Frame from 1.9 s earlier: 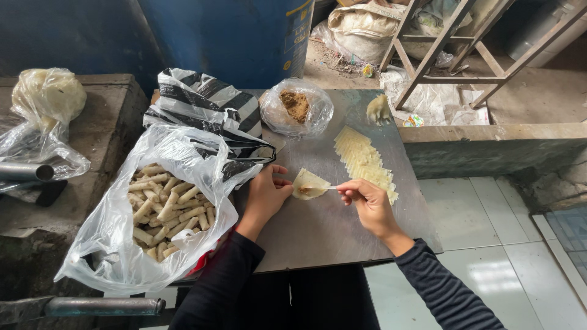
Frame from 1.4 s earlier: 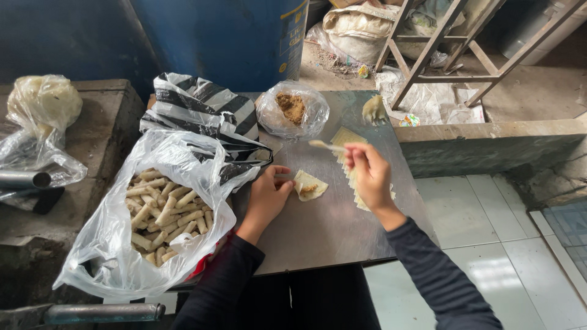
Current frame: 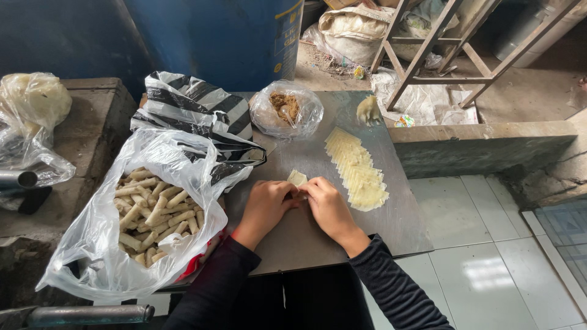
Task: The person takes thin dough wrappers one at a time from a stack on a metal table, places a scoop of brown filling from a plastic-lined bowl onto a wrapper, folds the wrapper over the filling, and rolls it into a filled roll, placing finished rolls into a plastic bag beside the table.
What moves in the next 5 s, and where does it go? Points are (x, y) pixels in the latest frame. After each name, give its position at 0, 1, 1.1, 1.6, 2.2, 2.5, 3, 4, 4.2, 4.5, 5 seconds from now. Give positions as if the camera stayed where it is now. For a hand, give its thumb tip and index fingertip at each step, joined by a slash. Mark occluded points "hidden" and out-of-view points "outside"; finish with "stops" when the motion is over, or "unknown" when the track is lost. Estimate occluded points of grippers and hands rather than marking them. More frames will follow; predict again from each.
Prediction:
left hand: (298, 202)/(292, 195) (298, 192)/(290, 192) (299, 192)/(290, 193) (296, 185)/(289, 182) (298, 184)/(292, 182) (294, 188)/(290, 187) (299, 167)/(292, 166) (301, 220)/(311, 204) (355, 214)/(361, 209) (363, 203)/(363, 199) (363, 203)/(365, 200)
right hand: (308, 195)/(301, 187) (305, 190)/(306, 186) (306, 192)/(306, 188) (304, 182)/(307, 178) (306, 187)/(309, 180) (308, 187)/(311, 184) (306, 156)/(315, 153) (368, 208)/(368, 202) (371, 209)/(370, 203) (375, 213)/(376, 202) (378, 206)/(378, 199)

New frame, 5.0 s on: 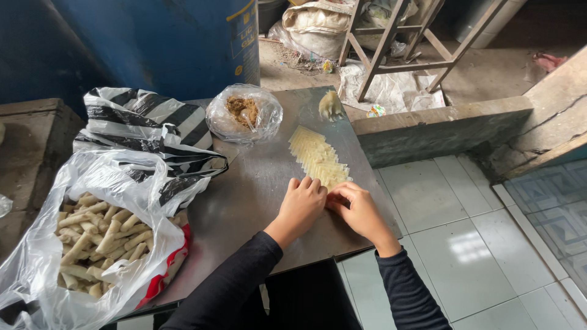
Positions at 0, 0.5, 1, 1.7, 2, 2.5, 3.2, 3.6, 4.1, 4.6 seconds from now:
small clear plastic spoon: (248, 118) (248, 118) (248, 118) (248, 118) (248, 118) (240, 113) (255, 103) (266, 100) (292, 178) (286, 185)
thin dough wrapper: hidden (337, 189) (335, 184) (241, 178) (232, 180) (231, 180) (231, 180) (234, 182) (246, 184) (249, 185)
left hand: (316, 201)/(319, 198) (324, 198)/(321, 198) (321, 191)/(325, 187) (223, 176)/(229, 178) (220, 186)/(207, 183) (219, 185)/(210, 179) (219, 180)/(210, 175) (218, 184)/(212, 177) (226, 187)/(221, 178) (231, 187)/(224, 178)
right hand: (330, 202)/(329, 196) (333, 204)/(333, 195) (344, 178)/(342, 177) (239, 184)/(238, 180) (226, 134)/(226, 117) (201, 116)/(196, 111) (218, 82)/(214, 88) (251, 86)/(244, 89) (287, 168)/(279, 170) (280, 184)/(274, 182)

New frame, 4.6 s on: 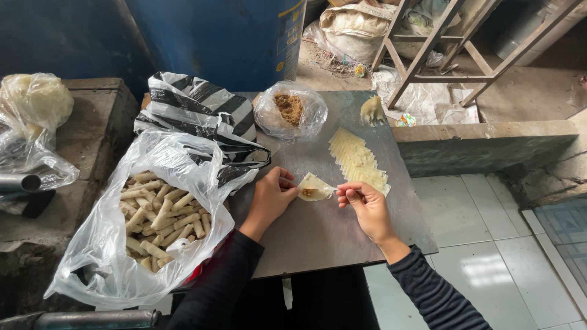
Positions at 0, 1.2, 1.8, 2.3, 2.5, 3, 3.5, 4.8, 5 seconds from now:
left hand: (296, 188)/(290, 178) (299, 188)/(296, 175) (310, 188)/(304, 176) (312, 190)/(304, 179) (312, 201)/(307, 192) (313, 201)/(309, 197) (317, 198)/(313, 201) (320, 217)/(317, 213) (320, 210)/(314, 208)
right hand: (348, 191)/(340, 189) (312, 134)/(317, 120) (330, 185)/(333, 183) (320, 194)/(316, 187) (319, 197)/(316, 190) (320, 196)/(317, 193) (323, 199)/(323, 195) (330, 214)/(333, 210) (328, 207)/(332, 204)

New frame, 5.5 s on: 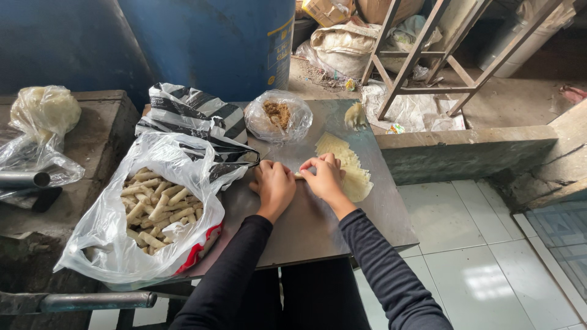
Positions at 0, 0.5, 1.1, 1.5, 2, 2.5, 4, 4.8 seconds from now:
small clear plastic spoon: hidden hidden hidden hidden hidden hidden (289, 99) (302, 161)
thin dough wrapper: (298, 175) (297, 168) (186, 179) (142, 192) (81, 210) stops
thin dough wrapper: hidden hidden (356, 183) (359, 183) (385, 143) (295, 170) (284, 161) (293, 161)
left hand: (291, 173)/(285, 172) (296, 152)/(290, 152) (188, 185)/(176, 184) (278, 199)/(285, 184) (355, 187)/(360, 177) (281, 163)/(277, 162) (270, 161)/(268, 154) (280, 163)/(277, 154)
right hand: (302, 174)/(304, 170) (313, 144)/(319, 141) (355, 191)/(356, 188) (366, 178)/(365, 178) (386, 136)/(385, 134) (288, 137)/(290, 127) (310, 94)/(303, 96) (321, 165)/(315, 162)

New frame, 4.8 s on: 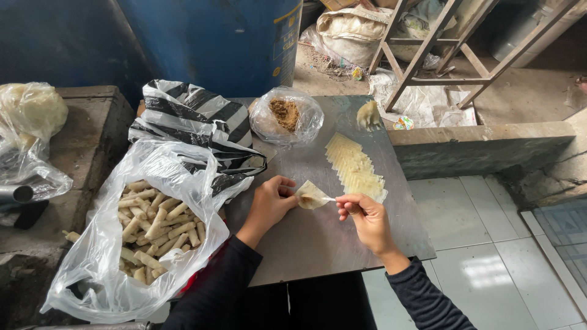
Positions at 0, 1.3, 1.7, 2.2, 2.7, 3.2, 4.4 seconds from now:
left hand: (296, 198)/(292, 185) (296, 200)/(293, 188) (303, 205)/(299, 197) (298, 210)/(297, 202) (296, 212)/(295, 204) (296, 211)/(295, 206) (300, 202)/(295, 199)
right hand: (346, 204)/(339, 201) (311, 150)/(314, 139) (325, 201)/(329, 200) (320, 201)/(324, 198) (309, 209)/(311, 195) (311, 210)/(306, 199) (308, 201)/(311, 199)

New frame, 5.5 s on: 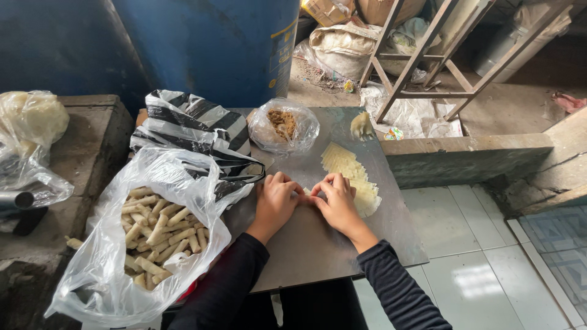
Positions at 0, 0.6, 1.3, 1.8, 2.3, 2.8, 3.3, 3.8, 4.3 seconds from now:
thin dough wrapper: (306, 194) (300, 193) (310, 137) hidden hidden hidden hidden hidden hidden
thin dough wrapper: hidden hidden hidden hidden (410, 114) (410, 114) (420, 110) (414, 94) (407, 102)
left hand: (302, 197)/(299, 195) (291, 184)/(284, 176) (314, 143)/(311, 133) (349, 93)/(349, 84) (252, 64)/(235, 53) (391, 134)/(393, 132) (404, 117)/(407, 112) (407, 94)/(399, 107) (398, 110)/(378, 115)
right hand: (312, 198)/(315, 195) (306, 187)/(310, 183) (351, 108)/(353, 107) (367, 74)/(369, 71) (422, 100)/(423, 97) (404, 136)/(402, 131) (425, 109)/(423, 111) (426, 88)/(420, 89) (416, 91)/(411, 88)

